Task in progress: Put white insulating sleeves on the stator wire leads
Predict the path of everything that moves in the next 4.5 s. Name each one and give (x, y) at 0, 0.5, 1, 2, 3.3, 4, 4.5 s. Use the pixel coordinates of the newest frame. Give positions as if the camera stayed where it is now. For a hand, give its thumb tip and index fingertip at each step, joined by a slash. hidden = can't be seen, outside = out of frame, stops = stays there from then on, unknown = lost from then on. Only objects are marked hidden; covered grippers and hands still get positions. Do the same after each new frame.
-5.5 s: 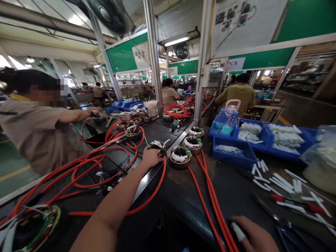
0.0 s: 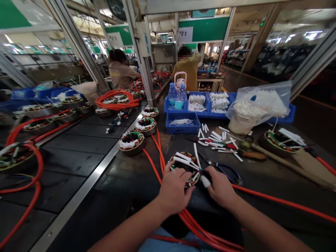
thin white tie: hidden hidden hidden (213, 201) (207, 182) (205, 180) (206, 178)
left hand: (193, 189)/(193, 178) (192, 182)/(193, 176) (192, 178)/(199, 179) (181, 192)/(183, 177) (198, 177)/(203, 176) (205, 183)/(204, 181) (206, 187)/(208, 185)
right hand: (206, 181)/(203, 175) (200, 179)/(190, 178) (253, 121)/(254, 113) outside/(245, 243) (203, 187)/(206, 181) (203, 189)/(208, 183) (203, 190)/(208, 184)

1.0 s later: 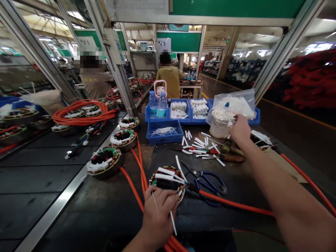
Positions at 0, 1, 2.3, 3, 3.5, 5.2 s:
thin white tie: hidden (200, 223) (193, 199) (191, 197) (191, 195) hidden
left hand: (177, 199)/(184, 198) (164, 219)/(165, 201) (183, 197)/(188, 193) (190, 203)/(190, 199) (192, 207)/(194, 203) (192, 217)/(177, 193)
right hand: (231, 126)/(231, 119) outside (189, 207)/(192, 197) (189, 210)/(194, 200) (189, 211)/(195, 202) unknown

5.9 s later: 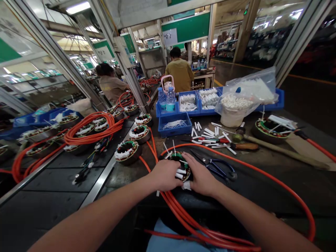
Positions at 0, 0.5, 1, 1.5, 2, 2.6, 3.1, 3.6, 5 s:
white insulating sleeve: hidden hidden hidden hidden hidden hidden (194, 215) (178, 195) (192, 181)
left hand: (181, 184)/(178, 174) (156, 165)/(171, 157) (176, 187)/(174, 175) (173, 187)/(175, 180) (184, 187)/(180, 180) (181, 187)/(180, 173) (182, 189)/(180, 173) (182, 188)/(181, 170) (182, 182)/(183, 169)
right hand: (185, 183)/(182, 155) (197, 184)/(189, 164) (194, 181)/(182, 167) (196, 183)/(185, 167) (190, 176)/(182, 176) (213, 139)/(211, 140) (211, 237)/(202, 232) (185, 213)/(179, 207) (195, 184)/(199, 174)

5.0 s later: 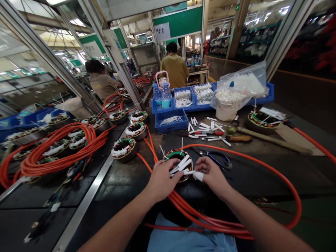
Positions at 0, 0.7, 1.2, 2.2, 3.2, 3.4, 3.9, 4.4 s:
thin white tie: hidden hidden hidden (206, 191) (193, 174) (194, 176) (195, 176) hidden
left hand: (181, 174)/(181, 162) (182, 179)/(189, 167) (187, 181)/(185, 169) (184, 179)/(187, 166) (185, 178)/(189, 166) (185, 177)/(190, 168) (185, 177)/(190, 168) (184, 179)/(188, 166)
right hand: (193, 175)/(196, 166) (191, 165)/(189, 168) (200, 151)/(196, 149) (236, 238)/(224, 222) (192, 180)/(195, 173) (196, 185)/(200, 177) (194, 182)/(199, 175) (192, 177)/(193, 180)

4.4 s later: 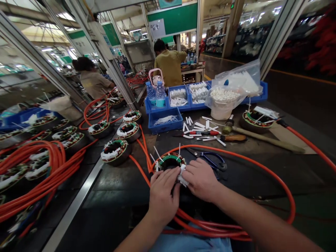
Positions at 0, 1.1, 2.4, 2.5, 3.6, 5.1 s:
thin white tie: hidden hidden hidden hidden (194, 208) (186, 185)
left hand: (177, 184)/(182, 170) (180, 195)/(176, 180) (175, 184)/(178, 170) (174, 181)/(177, 170) (174, 182)/(177, 169) (175, 183)/(184, 178)
right hand: (186, 182)/(187, 184) (175, 169)/(178, 173) (234, 98)/(229, 93) (227, 113)/(224, 106) outside (186, 195)/(192, 188)

